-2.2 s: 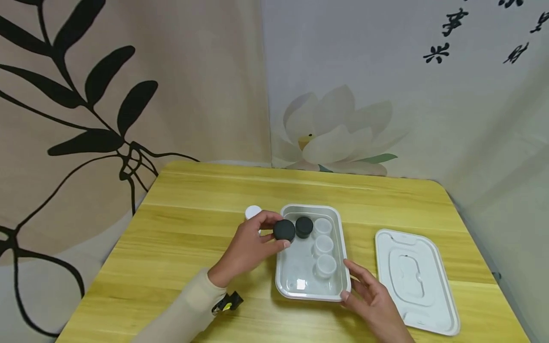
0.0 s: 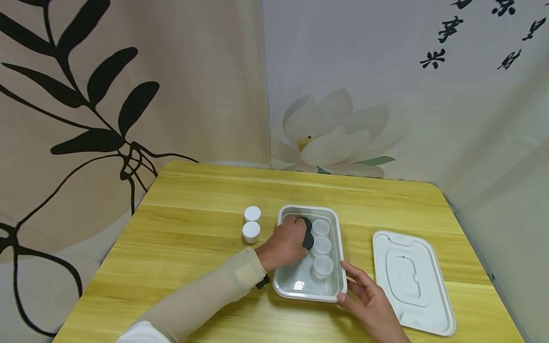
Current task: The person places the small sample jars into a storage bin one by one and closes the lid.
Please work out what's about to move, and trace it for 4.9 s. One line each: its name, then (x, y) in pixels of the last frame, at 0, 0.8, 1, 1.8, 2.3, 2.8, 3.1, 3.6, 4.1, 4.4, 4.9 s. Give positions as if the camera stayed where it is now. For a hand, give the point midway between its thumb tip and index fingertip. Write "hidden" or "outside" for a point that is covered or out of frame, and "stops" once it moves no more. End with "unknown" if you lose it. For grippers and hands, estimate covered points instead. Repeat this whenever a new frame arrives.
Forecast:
small white jar: (251, 232) (251, 232) (251, 232) (251, 232) (251, 232) (251, 231) (252, 231) (252, 232) (259, 228) (270, 231) (296, 246)
left hand: (298, 240) (297, 243) (299, 245) (280, 216) (248, 217) (246, 228) (248, 230) (248, 231) (253, 225) (265, 229) (290, 244)

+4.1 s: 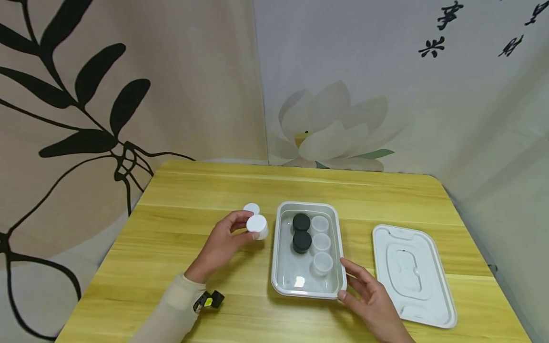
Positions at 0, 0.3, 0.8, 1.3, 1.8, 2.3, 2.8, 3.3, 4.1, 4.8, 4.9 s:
small white jar: (257, 226) (269, 229) (295, 243) (303, 252) (305, 254) (305, 256) (307, 258) (308, 260) (307, 262) (302, 260) (302, 260)
left hand: (251, 223) (264, 228) (289, 242) (298, 250) (300, 254) (298, 254) (298, 256) (293, 262) (294, 262) (292, 232) (286, 225)

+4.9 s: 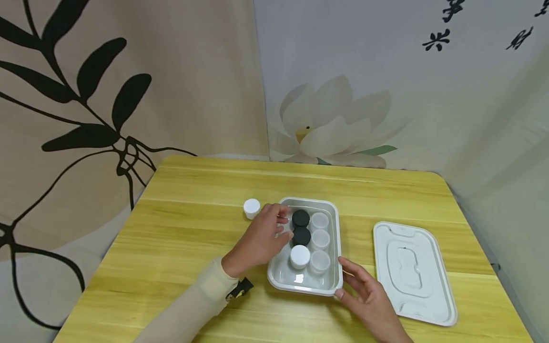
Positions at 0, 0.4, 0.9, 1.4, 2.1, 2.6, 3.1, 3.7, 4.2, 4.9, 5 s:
small white jar: (251, 208) (251, 208) (251, 208) (251, 208) (251, 207) (250, 204) (266, 215) (293, 255) (301, 267) (303, 270) (303, 271)
left hand: (285, 221) (254, 201) (243, 205) (247, 206) (247, 205) (246, 202) (262, 213) (292, 254) (299, 269) (299, 274) (298, 274)

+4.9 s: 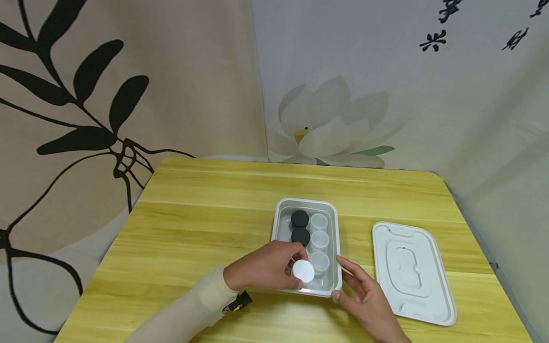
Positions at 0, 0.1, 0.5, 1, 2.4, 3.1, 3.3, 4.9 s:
small white jar: (303, 272) (302, 272) (300, 272) (299, 275) (299, 275) (294, 273) stops
left hand: (298, 275) (298, 275) (294, 274) (293, 277) (294, 271) (306, 265) (337, 291) (372, 292)
right hand: (330, 275) (329, 276) (329, 275) (329, 275) (329, 276) (338, 271) (356, 267) unknown

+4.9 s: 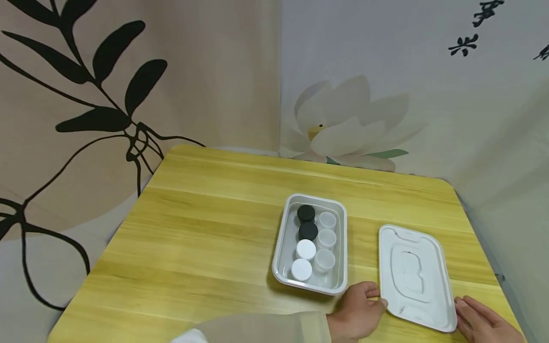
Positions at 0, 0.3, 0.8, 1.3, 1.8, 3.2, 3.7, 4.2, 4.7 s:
white storage bin lid: (416, 276) (418, 278) (423, 283) (445, 284) (436, 258) (339, 201) (320, 213) (313, 234) (313, 241)
left hand: (378, 295) (382, 297) (384, 291) (397, 293) (377, 270) (283, 188) (281, 193) (276, 216) (277, 225)

